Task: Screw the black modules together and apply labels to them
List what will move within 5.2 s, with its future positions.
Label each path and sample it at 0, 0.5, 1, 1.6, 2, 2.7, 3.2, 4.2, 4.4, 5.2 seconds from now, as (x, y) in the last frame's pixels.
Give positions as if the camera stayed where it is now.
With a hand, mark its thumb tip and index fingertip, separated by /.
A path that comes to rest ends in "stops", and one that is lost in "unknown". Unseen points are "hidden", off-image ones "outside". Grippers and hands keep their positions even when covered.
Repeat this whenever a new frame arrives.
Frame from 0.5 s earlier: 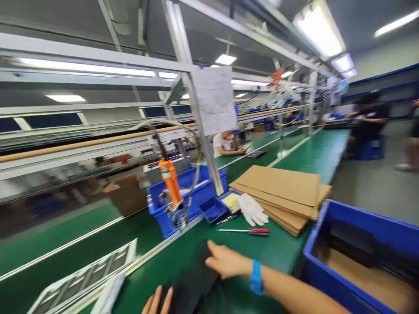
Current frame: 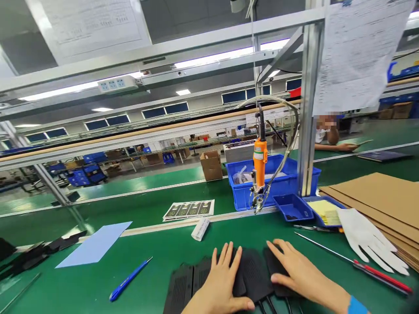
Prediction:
black module with cables: (179, 290) (171, 291) (180, 298) (172, 308) (181, 293) stops
black module with cables: (201, 277) (197, 287) (203, 286) stops
black module with cables: (230, 277) (223, 283) (231, 284) stops
black module with cables: (281, 270) (286, 268) (275, 267) (272, 269) (276, 263) stops
small white barcode label sheet: (200, 229) (200, 229) (200, 229) (200, 229) (205, 222) (252, 266) (247, 268) (246, 280) (247, 281) (239, 270)
left hand: (255, 310)/(240, 248) outside/(221, 255) outside/(203, 260) (204, 305)/(206, 257) (205, 230)/(206, 226) (242, 269)/(243, 254) (242, 267)/(238, 254) (240, 262)/(233, 274) (242, 269)/(239, 276) (232, 259)/(233, 260)
right hand: (272, 273)/(265, 245) (267, 309)/(253, 259) outside/(253, 255) (275, 301)/(256, 255) (267, 224)/(263, 220) (249, 262)/(247, 252) (253, 264)/(255, 263) (258, 263)/(256, 267) (255, 266)/(250, 252) (259, 261)/(254, 246)

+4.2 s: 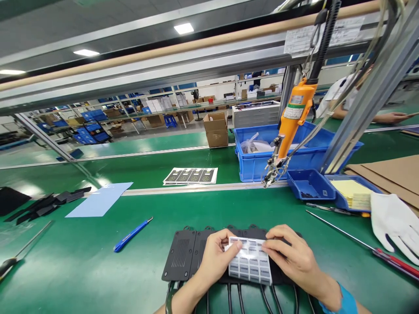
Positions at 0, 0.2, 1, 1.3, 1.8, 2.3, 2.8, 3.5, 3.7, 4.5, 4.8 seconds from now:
small white barcode label sheet: (250, 260) (251, 260) (243, 247) (225, 237) (226, 240) stops
left hand: (245, 242)/(235, 249) (246, 248)/(241, 252) (236, 237)/(236, 237) (219, 262)/(225, 239) outside/(280, 288) outside/(263, 283) outside/(264, 282) outside/(269, 283) outside/(268, 283) outside/(276, 265) outside/(281, 262)
right hand: (267, 246)/(264, 250) (263, 248)/(259, 234) (268, 244)/(265, 229) (268, 262)/(265, 254) (270, 253)/(270, 247) (267, 268)/(267, 261) (267, 268)/(268, 262) (268, 269)/(267, 262) (275, 255)/(274, 244) (298, 253)/(293, 251) (300, 266)/(308, 282)

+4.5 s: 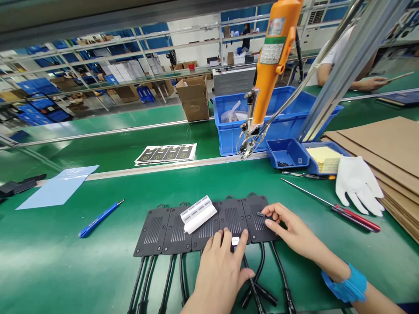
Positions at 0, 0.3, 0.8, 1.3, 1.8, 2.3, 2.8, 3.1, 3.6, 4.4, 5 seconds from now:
small white barcode label sheet: (198, 215) (198, 215) (198, 215) (198, 215) (198, 215) (204, 211) (199, 219) (197, 222) (195, 229) (182, 197) (173, 216)
left hand: (250, 272)/(247, 230) (264, 273)/(251, 227) (271, 283)/(261, 238) (275, 308)/(264, 239) (272, 300)/(268, 241) (203, 240)/(204, 225) (188, 221)/(193, 218) (186, 221)/(190, 218) (185, 217)/(186, 223) (166, 216)/(172, 208) (214, 284)/(199, 249)
right hand: (267, 218)/(263, 217) (267, 229)/(273, 241) (267, 230)/(271, 243) (267, 230)/(270, 242) (269, 226)/(267, 225) (266, 223)/(264, 218) (198, 215)/(193, 211) (195, 212)/(195, 214) (191, 219)/(187, 220) (195, 218)/(195, 212) (208, 239)/(215, 233)

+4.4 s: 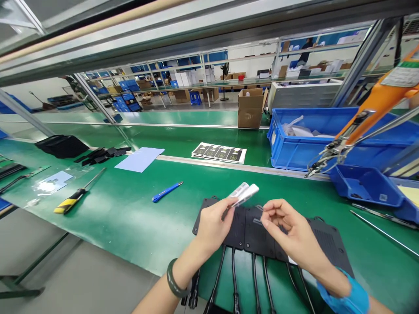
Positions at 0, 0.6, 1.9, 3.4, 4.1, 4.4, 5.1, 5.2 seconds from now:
small white barcode label sheet: (243, 194) (228, 209) (228, 209) (228, 209) (228, 209) (234, 206) (227, 205) (227, 207)
left hand: (232, 206)/(238, 200) (266, 289)/(252, 248) outside/(261, 252) (240, 301)/(228, 244) (224, 255)/(224, 249) (228, 219)/(229, 212) (222, 202)/(224, 199) (221, 200)/(224, 200)
right hand: (265, 217)/(264, 212) (263, 243)/(270, 240) (269, 232)/(271, 231) (234, 236)/(236, 245) (240, 251)/(231, 244) (241, 212)/(235, 208) (232, 199)/(231, 195) (233, 200)/(229, 192)

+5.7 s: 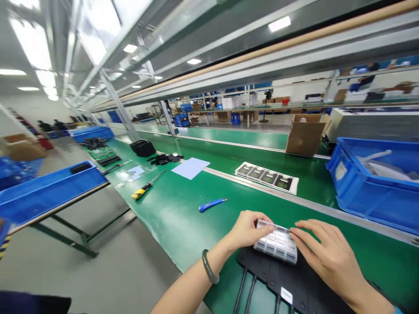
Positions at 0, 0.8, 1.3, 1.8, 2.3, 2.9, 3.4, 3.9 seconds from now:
black module with cables: (285, 277) (285, 277) (285, 277) (285, 277) (285, 277) (285, 277) (290, 267) (293, 266)
small white barcode label sheet: (276, 242) (277, 198) stops
left hand: (273, 228)/(273, 229) (245, 296)/(246, 264) outside/(246, 263) outside/(250, 267) outside/(252, 268) outside/(247, 264) outside/(322, 261) outside
right hand: (297, 236)/(292, 233) (258, 257)/(260, 269) (256, 260)/(258, 271) (256, 260)/(257, 271) (256, 257)/(258, 269) (270, 294)/(261, 257) outside outside

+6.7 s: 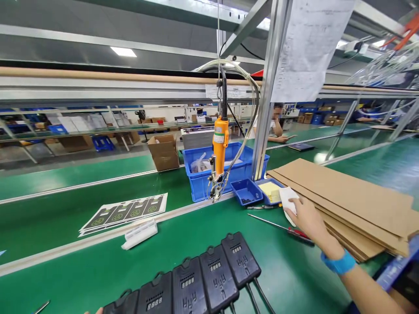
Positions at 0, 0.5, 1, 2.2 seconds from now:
white fabric glove: (289, 202) (273, 237) outside (126, 284)
right hand: (284, 208)/(287, 203) (271, 223)/(263, 209) outside (154, 294)/(133, 297)

